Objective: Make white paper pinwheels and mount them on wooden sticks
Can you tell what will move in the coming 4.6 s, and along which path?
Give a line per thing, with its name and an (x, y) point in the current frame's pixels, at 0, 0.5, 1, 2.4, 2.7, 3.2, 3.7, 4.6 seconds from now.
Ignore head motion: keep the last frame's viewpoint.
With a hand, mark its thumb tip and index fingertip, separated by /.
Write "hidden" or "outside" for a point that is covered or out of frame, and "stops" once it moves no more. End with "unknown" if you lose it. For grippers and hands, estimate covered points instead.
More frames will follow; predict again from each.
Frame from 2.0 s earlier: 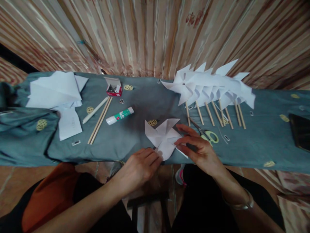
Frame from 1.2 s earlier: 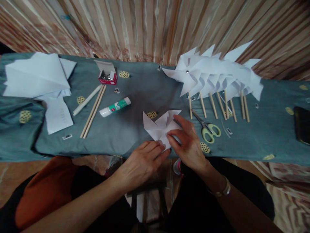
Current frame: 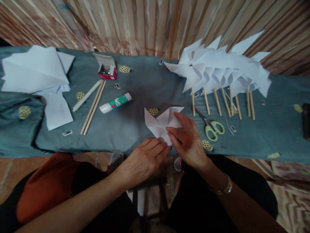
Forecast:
white paper pinwheel: (164, 126) (164, 126) (164, 130) (162, 128) (163, 126) (159, 122) (159, 122) (161, 118)
left hand: (165, 158)/(172, 150) (165, 158)/(171, 150) (144, 127)/(150, 120) (148, 135)/(149, 129) (159, 138)/(161, 128) (167, 129)/(161, 120) (165, 130)/(160, 119) (165, 126)/(159, 115)
right hand: (171, 134)/(164, 130) (172, 137)/(163, 132) (173, 138)/(162, 131) (174, 138)/(163, 130) (174, 133)/(162, 127) (173, 140)/(160, 123) (175, 140)/(159, 125) (167, 129)/(172, 100)

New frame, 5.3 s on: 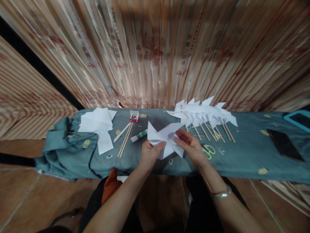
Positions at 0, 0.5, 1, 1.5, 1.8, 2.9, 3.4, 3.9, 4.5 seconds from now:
white paper pinwheel: (166, 140) (105, 117) (108, 116) (134, 120) (143, 119) (150, 121) (154, 122) (169, 129) (177, 133)
silver thumbtack: hidden hidden hidden hidden (163, 145) (163, 145) (168, 140) (176, 133) (181, 136)
left hand: (167, 142)/(163, 139) (107, 119)/(102, 115) (111, 118)/(107, 115) (135, 122)/(132, 119) (145, 121)/(142, 118) (151, 121)/(147, 118) (156, 123)/(154, 122) (172, 131)/(169, 129) (182, 135)/(178, 133)
right hand: (175, 139)/(175, 131) (144, 124)/(141, 126) (139, 125)/(139, 127) (158, 147)/(157, 150) (165, 149)/(166, 151) (169, 143)/(166, 144) (165, 148)/(164, 153) (179, 135)/(177, 135) (184, 138)/(183, 139)

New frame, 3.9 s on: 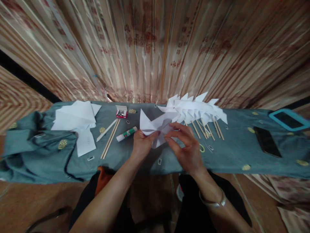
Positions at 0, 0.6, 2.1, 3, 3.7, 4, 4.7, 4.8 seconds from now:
white paper pinwheel: (158, 129) (167, 135) (166, 138) (164, 137) (162, 138) (161, 138) (161, 140) (163, 142)
silver thumbtack: (165, 136) (171, 138) (171, 143) (170, 143) (169, 143) (167, 143) stops
left hand: (161, 132)/(158, 129) (172, 138)/(168, 134) (172, 143)/(168, 137) (171, 143)/(168, 137) (169, 145)/(166, 138) (167, 144)/(165, 137) (165, 142)/(161, 138) (166, 144)/(162, 140)
right hand: (168, 138)/(165, 137) (173, 141)/(172, 141) (173, 143)/(173, 144) (172, 144)/(172, 144) (170, 144)/(170, 145) (169, 144)/(172, 140) (175, 136)/(171, 133) (174, 140)/(167, 139)

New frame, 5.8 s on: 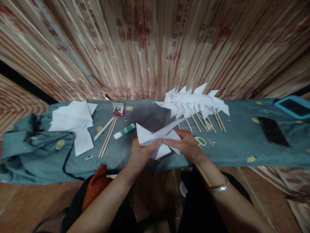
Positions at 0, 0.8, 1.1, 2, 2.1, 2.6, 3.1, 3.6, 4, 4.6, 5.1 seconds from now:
white paper pinwheel: (160, 139) (161, 139) (158, 135) (158, 137) (157, 136) (149, 130) (151, 129) (161, 134) (162, 134) (145, 123) (145, 125)
left hand: (163, 142)/(159, 137) (164, 141)/(160, 137) (162, 138)/(160, 134) (161, 136)/(159, 134) (160, 136)/(159, 133) (151, 129)/(148, 127) (153, 130)/(150, 127) (163, 135)/(161, 131) (164, 138)/(163, 133) (148, 123)/(143, 121) (147, 126)/(143, 124)
right hand: (163, 141)/(161, 138) (163, 141)/(163, 139) (162, 136)/(167, 125) (165, 139)/(162, 142) (166, 138)/(163, 141) (170, 138)/(168, 141) (165, 136)/(166, 136) (164, 137)/(165, 126) (165, 136)/(164, 129) (176, 129)/(174, 128) (169, 138)/(167, 142)

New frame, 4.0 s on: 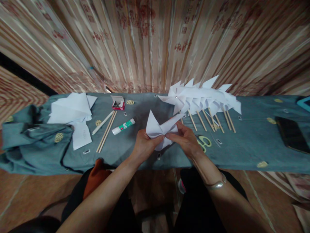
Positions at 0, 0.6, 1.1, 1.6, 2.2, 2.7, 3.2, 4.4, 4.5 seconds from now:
white paper pinwheel: (163, 132) (144, 119) (144, 122) (151, 126) (147, 125) (154, 127) (156, 127) (147, 120) (145, 119)
silver thumbtack: hidden (169, 137) (167, 135) (165, 133) (167, 138) (161, 131) (163, 129) (168, 137) (168, 137)
left hand: (165, 136)/(164, 131) (147, 120)/(143, 116) (146, 123)/(142, 120) (153, 127)/(150, 124) (149, 126)/(146, 123) (155, 128)/(153, 124) (159, 129)/(156, 125) (149, 122)/(145, 119) (148, 121)/(143, 120)
right hand: (165, 135)/(166, 127) (179, 127)/(177, 126) (171, 137)/(168, 140) (167, 136)/(166, 136) (169, 133)/(166, 129) (162, 134)/(163, 134) (163, 132)/(164, 134) (185, 123)/(183, 123) (180, 130)/(178, 129)

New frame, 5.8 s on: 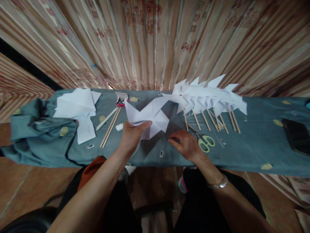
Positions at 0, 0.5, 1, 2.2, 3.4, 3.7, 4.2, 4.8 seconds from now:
white paper pinwheel: (151, 120) (154, 121) (162, 125) (164, 126) (169, 133) (168, 131) (161, 122) (166, 123)
silver thumbtack: hidden (167, 141) (170, 129) hidden hidden hidden hidden hidden
left hand: (153, 121)/(148, 118) (158, 122)/(152, 117) (164, 126)/(160, 122) (164, 127)/(161, 122) (171, 135)/(169, 129) (169, 131)/(167, 126) (162, 123)/(160, 121) (168, 125)/(165, 121)
right hand: (169, 139)/(169, 140) (167, 142)/(166, 141) (171, 132)/(174, 130) (179, 126)/(179, 121) (176, 133)/(174, 128) (176, 129)/(175, 126) (177, 140)/(168, 137) (174, 131)/(171, 131)

